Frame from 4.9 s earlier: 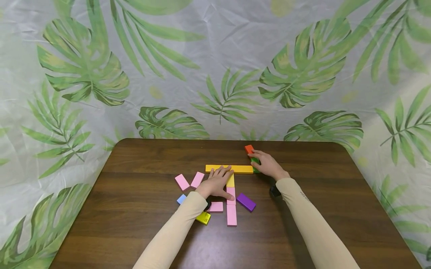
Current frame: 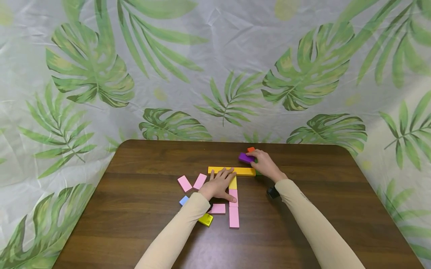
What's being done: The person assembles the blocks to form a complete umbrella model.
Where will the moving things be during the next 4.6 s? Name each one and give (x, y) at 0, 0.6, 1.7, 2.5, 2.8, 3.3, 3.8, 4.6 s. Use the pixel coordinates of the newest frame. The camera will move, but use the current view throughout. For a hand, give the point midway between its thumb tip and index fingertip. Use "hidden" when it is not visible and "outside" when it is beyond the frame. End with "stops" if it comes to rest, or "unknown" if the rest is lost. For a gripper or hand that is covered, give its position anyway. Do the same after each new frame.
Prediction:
purple block: (246, 158) (242, 156) (240, 152) (239, 146) stops

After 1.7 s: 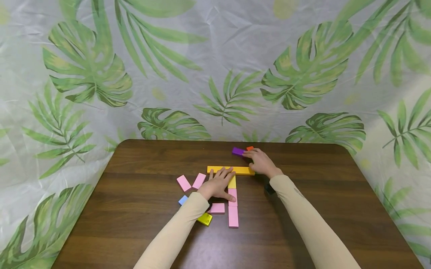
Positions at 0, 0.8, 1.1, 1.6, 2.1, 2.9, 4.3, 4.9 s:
right hand: (249, 158) (246, 153) (246, 152) (251, 151) (250, 153) (255, 156) (258, 162) unknown

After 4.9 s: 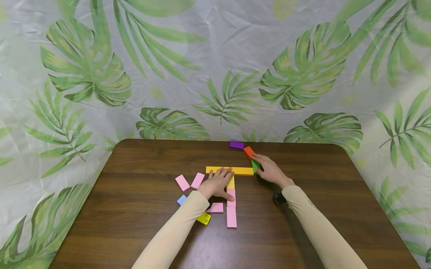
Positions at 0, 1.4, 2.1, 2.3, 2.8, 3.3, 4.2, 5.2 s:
light pink block: (197, 181) (197, 181) (198, 181) (197, 180) (197, 178) (197, 171) (204, 161) (214, 155)

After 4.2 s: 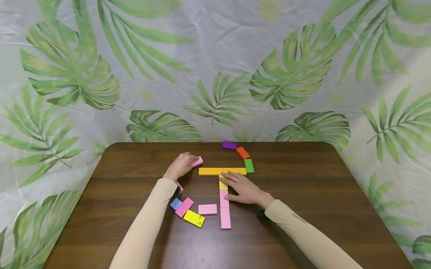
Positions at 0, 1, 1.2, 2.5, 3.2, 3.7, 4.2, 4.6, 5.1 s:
light pink block: (197, 162) (207, 157) (207, 156) (213, 148) stops
left hand: (199, 161) (209, 157) (207, 160) (218, 156) (220, 154) (221, 154) (220, 153) (215, 155) unknown

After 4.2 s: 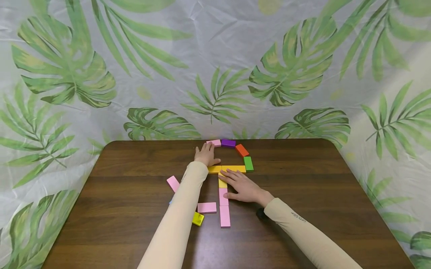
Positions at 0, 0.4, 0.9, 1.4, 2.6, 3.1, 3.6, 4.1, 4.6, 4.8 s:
light pink block: (173, 183) (173, 183) (173, 183) (173, 183) (175, 184) (182, 177) (185, 173) (185, 172) (190, 166) (192, 162)

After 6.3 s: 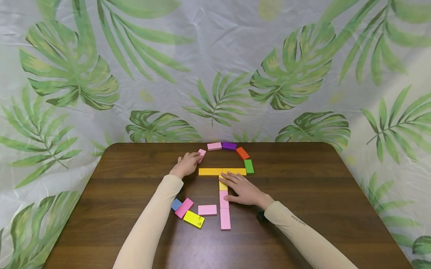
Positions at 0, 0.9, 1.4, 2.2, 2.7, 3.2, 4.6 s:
dark pink block: (184, 208) (184, 208) (184, 208) (184, 208) (184, 208) (184, 208) (185, 199)
left hand: (203, 159) (207, 157) (208, 157) (205, 159) (194, 168) (186, 188) (191, 197)

